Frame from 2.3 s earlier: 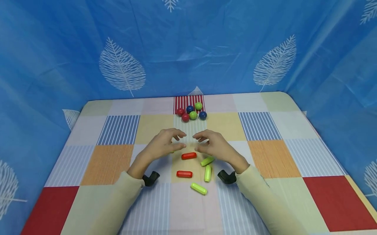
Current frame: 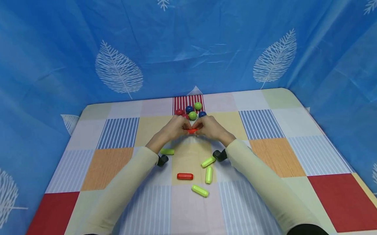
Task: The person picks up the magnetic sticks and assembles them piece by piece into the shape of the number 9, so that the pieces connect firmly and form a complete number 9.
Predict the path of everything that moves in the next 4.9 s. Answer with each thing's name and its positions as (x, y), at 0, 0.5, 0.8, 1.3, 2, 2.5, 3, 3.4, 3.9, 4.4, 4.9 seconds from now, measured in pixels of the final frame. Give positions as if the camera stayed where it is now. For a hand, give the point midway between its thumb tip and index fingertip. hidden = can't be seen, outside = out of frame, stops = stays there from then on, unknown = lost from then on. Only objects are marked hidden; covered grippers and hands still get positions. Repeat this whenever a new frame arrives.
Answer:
blue magnetic ball: (202, 115) (202, 115) (202, 115) (202, 115) (202, 115) (202, 115) (206, 117) (212, 121) (205, 128) (202, 130) (202, 131)
right hand: (194, 132) (194, 132) (194, 132) (194, 132) (205, 110) (202, 113) (206, 115) (212, 120) (204, 128) (201, 130) (201, 130)

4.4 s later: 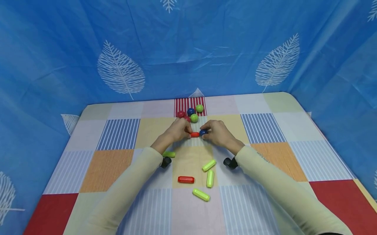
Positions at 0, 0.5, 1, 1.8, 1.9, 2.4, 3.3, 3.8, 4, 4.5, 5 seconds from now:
red magnetic ball: (181, 114) (181, 114) (181, 114) (181, 114) (181, 114) (182, 115) (171, 119) (165, 129) (169, 132) (179, 134) (182, 134)
left hand: (193, 135) (193, 135) (193, 133) (189, 119) (184, 110) (185, 110) (173, 117) (167, 128) (171, 130) (182, 132) (185, 133)

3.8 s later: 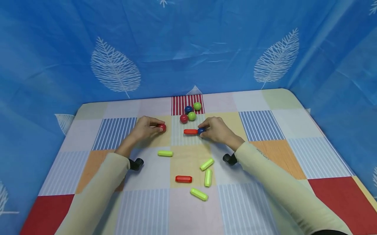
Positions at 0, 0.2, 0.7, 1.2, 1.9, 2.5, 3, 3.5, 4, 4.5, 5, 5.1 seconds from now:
red magnetic ball: (162, 128) (166, 130) (177, 133) stops
lime green magnetic stick: (166, 153) (166, 153) (166, 153) (166, 153) (166, 153) (166, 153) (166, 153) (166, 154) (167, 154) (168, 152) (180, 151) (182, 149)
left hand: (164, 127) (168, 129) (179, 131) (182, 131) (182, 131) (180, 131) (169, 142) (169, 155) (168, 155) (170, 153) (182, 151) (184, 150)

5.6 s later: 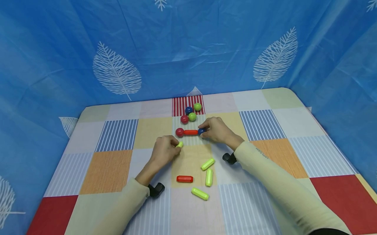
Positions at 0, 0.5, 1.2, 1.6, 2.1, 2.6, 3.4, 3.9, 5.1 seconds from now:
red magnetic ball: (184, 119) (184, 119) (184, 119) (184, 119) (184, 119) (184, 119) (184, 119) (184, 119) (176, 121)
left hand: (180, 147) (176, 142) (180, 141) (178, 129) (181, 130) (182, 132) (182, 131) (180, 122) (178, 119)

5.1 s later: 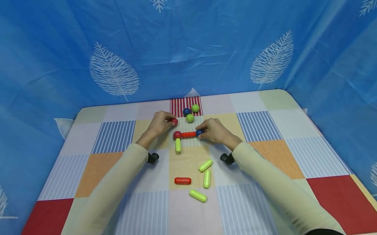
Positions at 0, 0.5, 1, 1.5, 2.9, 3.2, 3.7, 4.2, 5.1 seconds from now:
red magnetic ball: (174, 122) (164, 131) (165, 148) (174, 160) (178, 158) stops
left hand: (176, 120) (165, 129) (166, 147) (176, 161) (179, 160) (180, 159) (181, 159) (174, 143) (181, 133)

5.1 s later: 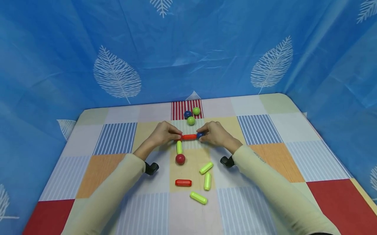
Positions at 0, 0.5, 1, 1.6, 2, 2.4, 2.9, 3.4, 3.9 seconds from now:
lime green magnetic stick: (206, 168) (206, 168) (206, 168) (206, 168) (206, 168) (206, 168) (206, 168) (206, 168) (203, 159)
right hand: (199, 136) (199, 136) (199, 134) (206, 150) (204, 164) (206, 168) (205, 169) (205, 169) (202, 160)

